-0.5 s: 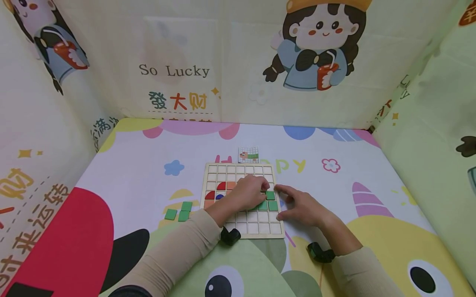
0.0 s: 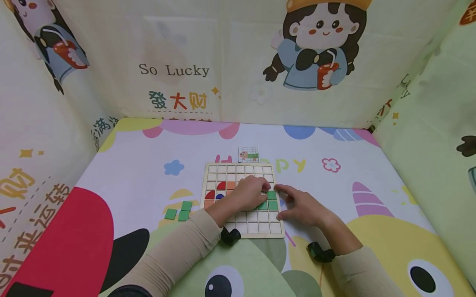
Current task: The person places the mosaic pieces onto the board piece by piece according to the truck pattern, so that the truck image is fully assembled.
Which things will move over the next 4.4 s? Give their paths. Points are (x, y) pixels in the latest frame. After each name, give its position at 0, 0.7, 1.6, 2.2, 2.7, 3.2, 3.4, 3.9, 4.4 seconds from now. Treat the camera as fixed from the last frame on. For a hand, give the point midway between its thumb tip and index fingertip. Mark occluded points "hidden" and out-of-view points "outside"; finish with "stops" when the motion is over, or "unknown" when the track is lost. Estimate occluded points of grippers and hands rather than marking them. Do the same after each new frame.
green square tile: (187, 205) (187, 205) (187, 205) (187, 205) (186, 206) (187, 203) (187, 203) (190, 198) (204, 189)
left hand: (269, 194) (259, 190) (204, 194) (183, 203) (182, 207) (182, 205) (182, 205) (185, 199) (200, 191)

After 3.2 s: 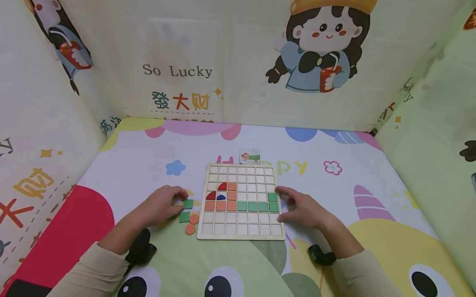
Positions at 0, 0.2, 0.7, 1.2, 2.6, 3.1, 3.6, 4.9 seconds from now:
green square tile: (188, 204) (188, 204) (191, 198) (206, 190) (249, 192) (256, 195) (258, 196) (263, 197)
left hand: (183, 205) (184, 205) (187, 200) (202, 191) (246, 192) (254, 196) (257, 196) (262, 196)

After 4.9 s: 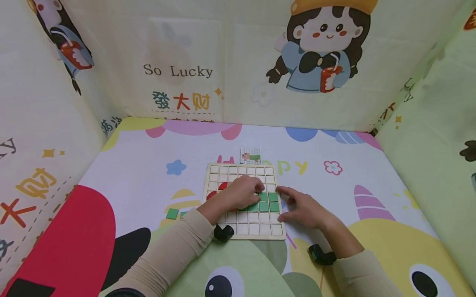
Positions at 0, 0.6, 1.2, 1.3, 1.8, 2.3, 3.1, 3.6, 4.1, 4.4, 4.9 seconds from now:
green square tile: (183, 214) (183, 214) (183, 214) (183, 214) (183, 214) (183, 214) (185, 214) (185, 211) (186, 208) stops
left hand: (262, 196) (252, 194) (227, 194) (223, 195) (200, 197) (188, 207) (183, 215) (183, 214) (183, 211) stops

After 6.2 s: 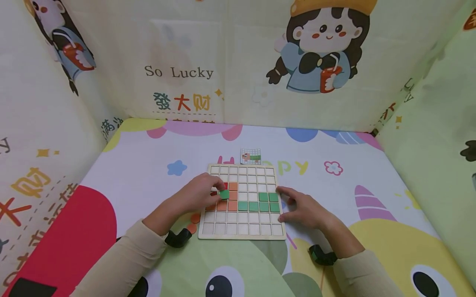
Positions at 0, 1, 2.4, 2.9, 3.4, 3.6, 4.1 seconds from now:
green square tile: (225, 195) (248, 195) (253, 196) stops
left hand: (222, 197) (248, 195) (252, 196) (243, 193) (226, 191) (218, 189) (196, 189)

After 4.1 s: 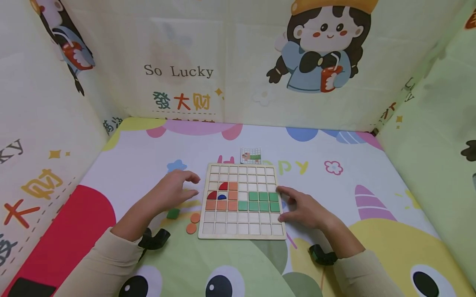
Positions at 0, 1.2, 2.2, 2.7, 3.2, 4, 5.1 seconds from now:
green square tile: (173, 214) (173, 212) (173, 210) (177, 203) (196, 196) (225, 193) (243, 196)
left hand: (196, 188) (172, 214) (170, 215) (174, 207) (192, 198) (223, 194) (243, 196)

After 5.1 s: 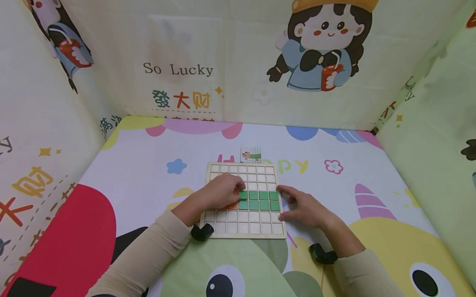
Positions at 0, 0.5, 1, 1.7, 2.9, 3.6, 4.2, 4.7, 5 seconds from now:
left hand: (243, 195) (243, 194) (243, 194) (244, 194) (233, 191) (208, 198) (196, 212) (196, 216) (197, 218)

